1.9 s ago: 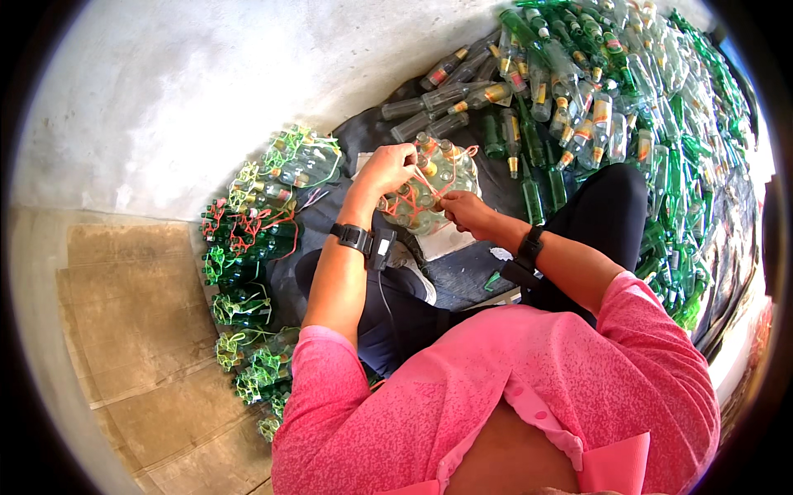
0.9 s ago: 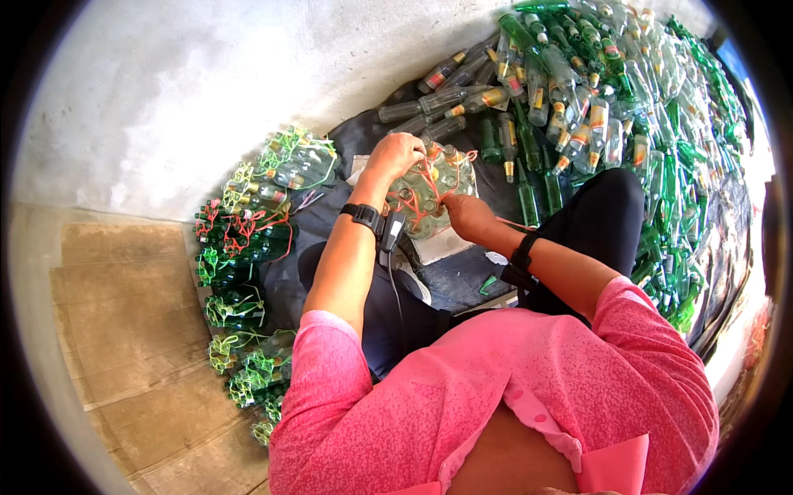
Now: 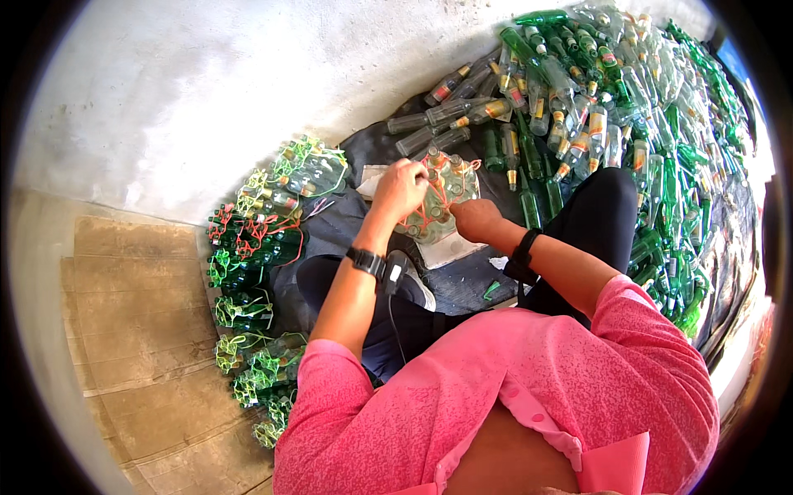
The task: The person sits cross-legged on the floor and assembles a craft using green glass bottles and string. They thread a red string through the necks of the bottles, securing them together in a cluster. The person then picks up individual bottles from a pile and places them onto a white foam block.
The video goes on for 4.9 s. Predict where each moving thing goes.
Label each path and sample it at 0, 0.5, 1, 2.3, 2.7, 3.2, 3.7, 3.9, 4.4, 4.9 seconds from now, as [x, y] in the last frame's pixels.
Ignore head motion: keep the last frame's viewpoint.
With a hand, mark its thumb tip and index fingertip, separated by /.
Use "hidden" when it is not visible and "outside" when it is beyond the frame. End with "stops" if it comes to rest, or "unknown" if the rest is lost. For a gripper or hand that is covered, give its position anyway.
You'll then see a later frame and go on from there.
red plastic string: [439, 192] [442, 193] [442, 195] [457, 188] [457, 182] [461, 185] [437, 188] [434, 190] [432, 184] [434, 183]
left hand: [427, 186]/[425, 180] [442, 214]/[433, 206] [445, 213]/[435, 202] [448, 197]/[446, 201] [446, 193]/[446, 199] [450, 194]/[447, 195] [397, 196]/[391, 197] [406, 210]/[401, 219] [400, 203]/[399, 202] [397, 177]/[382, 160]
right hand: [460, 218]/[458, 217] [470, 214]/[469, 213] [473, 219]/[472, 219] [470, 186]/[469, 190] [467, 175]/[466, 180] [472, 182]/[473, 184] [470, 183]/[464, 183] [473, 180]/[469, 179] [478, 179]/[473, 181] [465, 211]/[458, 207]

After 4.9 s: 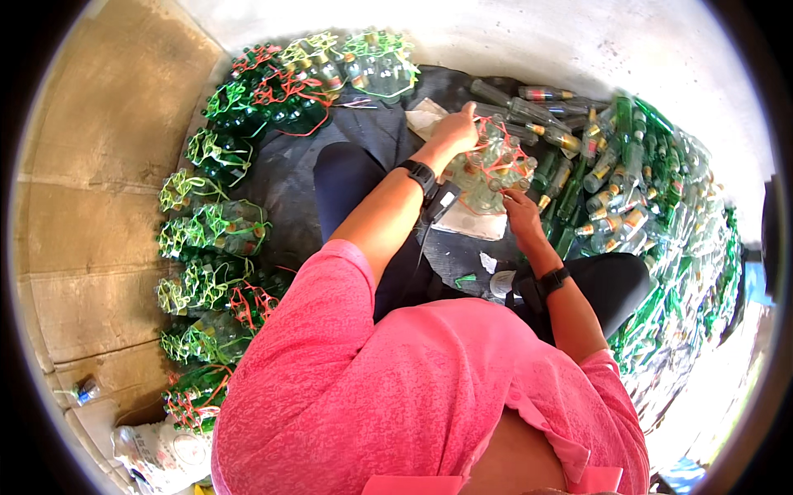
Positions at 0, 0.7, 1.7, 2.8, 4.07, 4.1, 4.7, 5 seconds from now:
red plastic string: [497, 158] [505, 187] [566, 189] [505, 197] [505, 189] [505, 190] [499, 188] [491, 185]
left hand: [471, 129]/[467, 105] [498, 187]/[496, 186] [491, 181]/[486, 179] [496, 185]/[492, 184] [495, 192]/[495, 193] [495, 192]/[495, 193] [490, 177]/[488, 176] [484, 166]/[484, 168]
right hand: [505, 200]/[498, 193] [495, 197]/[493, 196] [640, 199]/[640, 199] [517, 211]/[510, 199] [501, 193]/[499, 201] [501, 193]/[499, 200] [500, 199]/[498, 206] [495, 199]/[494, 207]

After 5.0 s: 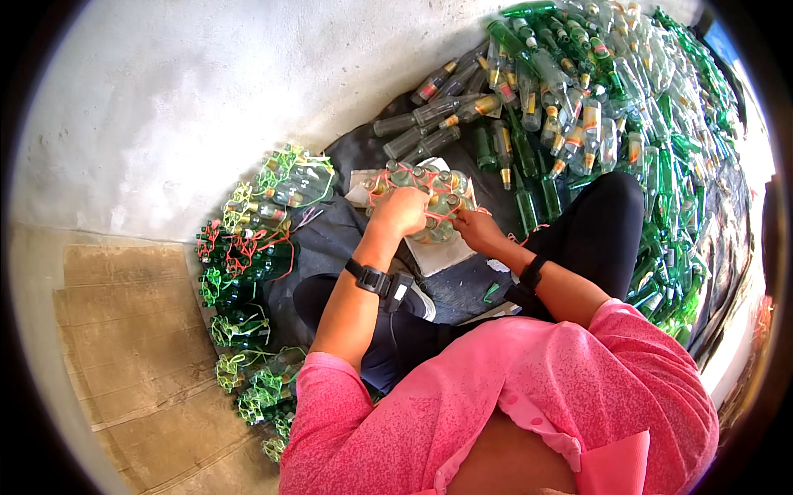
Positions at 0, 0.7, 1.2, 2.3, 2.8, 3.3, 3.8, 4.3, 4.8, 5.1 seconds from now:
red plastic string: [440, 217] [430, 210] [430, 207] [431, 203] [434, 201] [435, 202] [437, 208] [440, 206] [445, 210] [449, 212]
left hand: [418, 211]/[421, 210] [413, 197]/[411, 194] [412, 191]/[412, 188] [420, 181]/[413, 178] [427, 182]/[413, 177] [408, 177]/[403, 173] [441, 230]/[433, 213] [442, 221]/[429, 213] [440, 222]/[428, 214] [440, 222]/[433, 206]
right hand: [454, 222]/[460, 227] [451, 223]/[447, 221] [449, 222]/[445, 217] [447, 221]/[443, 216] [455, 223]/[447, 219] [459, 229]/[453, 227] [459, 223]/[456, 224] [466, 220]/[464, 221] [473, 221]/[470, 223] [474, 221]/[472, 223]

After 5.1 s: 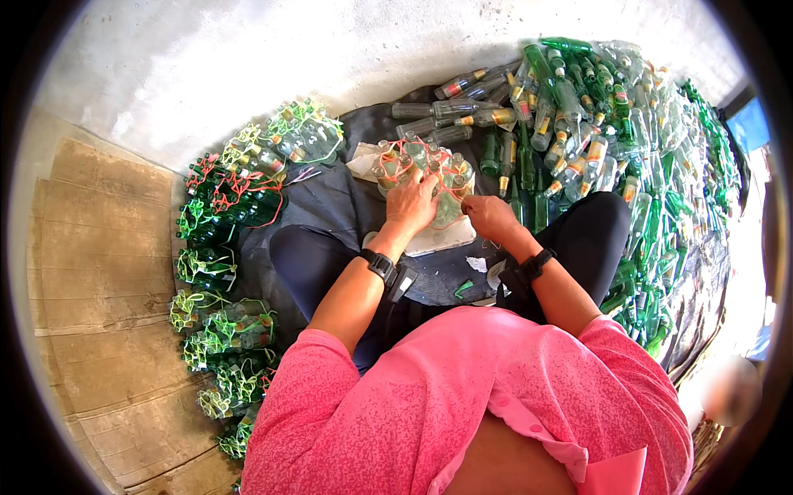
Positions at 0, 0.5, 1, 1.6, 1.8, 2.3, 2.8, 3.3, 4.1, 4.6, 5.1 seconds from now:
red plastic string: [449, 193] [452, 188] [452, 174] [452, 188] [448, 192] [443, 188] [448, 187] [450, 191] [446, 192] stops
left hand: [437, 199]/[435, 183] [440, 194]/[442, 189] [445, 189]/[443, 190] [404, 193]/[406, 195] [399, 183]/[403, 180] [429, 184]/[429, 185] [445, 191]/[441, 192] [438, 187]/[435, 190] stops
right hand: [469, 207]/[466, 210] [471, 200]/[469, 203] [466, 169]/[470, 173] [463, 178]/[458, 178] [459, 191]/[452, 191] [457, 192]/[462, 195] [454, 185]/[463, 190] [462, 194]/[463, 192] [446, 194]/[441, 195] [449, 195]/[454, 200] [452, 195]/[455, 198]

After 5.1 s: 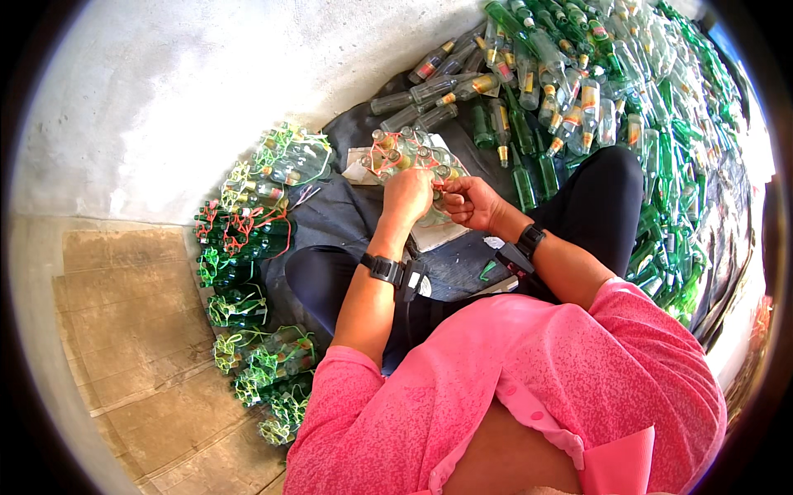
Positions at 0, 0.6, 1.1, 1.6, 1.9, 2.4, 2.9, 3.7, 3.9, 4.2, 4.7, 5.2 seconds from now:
red plastic string: [439, 187] [439, 185] [446, 182] [457, 182] [457, 181] [460, 185] [454, 182] [458, 186] [468, 177] [464, 164] [468, 172] [454, 191]
left hand: [430, 184]/[428, 183] [435, 180]/[431, 183] [442, 176]/[442, 177] [446, 180]/[445, 178] [447, 183]/[445, 178] [451, 186]/[447, 180] [442, 180]/[443, 181] [447, 177]/[447, 181] [457, 174]/[453, 172] [463, 164]/[459, 159] [462, 175]/[460, 167] [447, 193]/[443, 183]
right hand: [447, 186]/[451, 189] [443, 188]/[438, 189] [445, 179]/[448, 183] [447, 172]/[458, 178] [452, 172]/[464, 175] [456, 174]/[463, 180] [456, 184]/[461, 183] [463, 189]/[469, 184] [468, 179]/[471, 176] [469, 170]/[469, 173] [473, 177]/[469, 171] [464, 194]/[468, 192]

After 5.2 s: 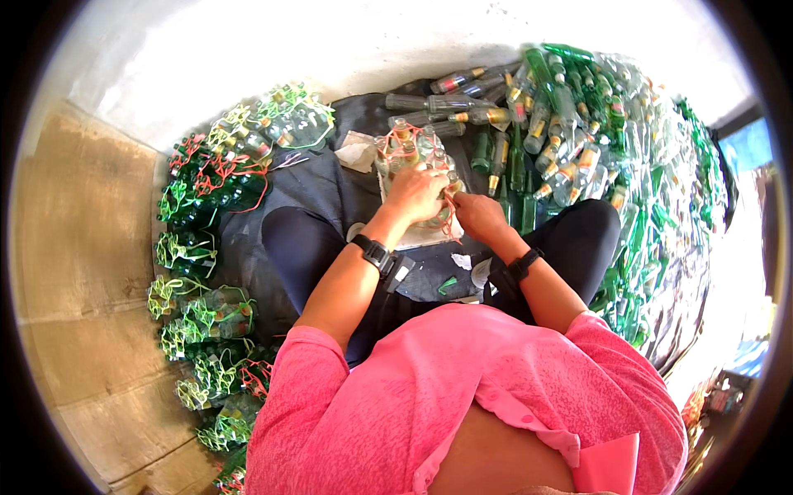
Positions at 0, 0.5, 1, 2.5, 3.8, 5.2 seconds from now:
bundle of clear glass bottles: [418, 173] [418, 173] [419, 179] [422, 178] [408, 153] [286, 243]
red plastic string: [449, 198] [445, 200] [449, 198] [433, 175] [417, 138] [279, 233]
left hand: [443, 198]/[442, 187] [444, 199]/[441, 190] [447, 200]/[442, 190] [419, 197]/[419, 172] [393, 131]/[385, 128] [258, 239]/[256, 248]
right hand: [456, 204]/[459, 204] [455, 218]/[454, 213] [455, 211]/[456, 209] [485, 164]/[485, 162] [484, 160]/[483, 160] [475, 172]/[474, 174]

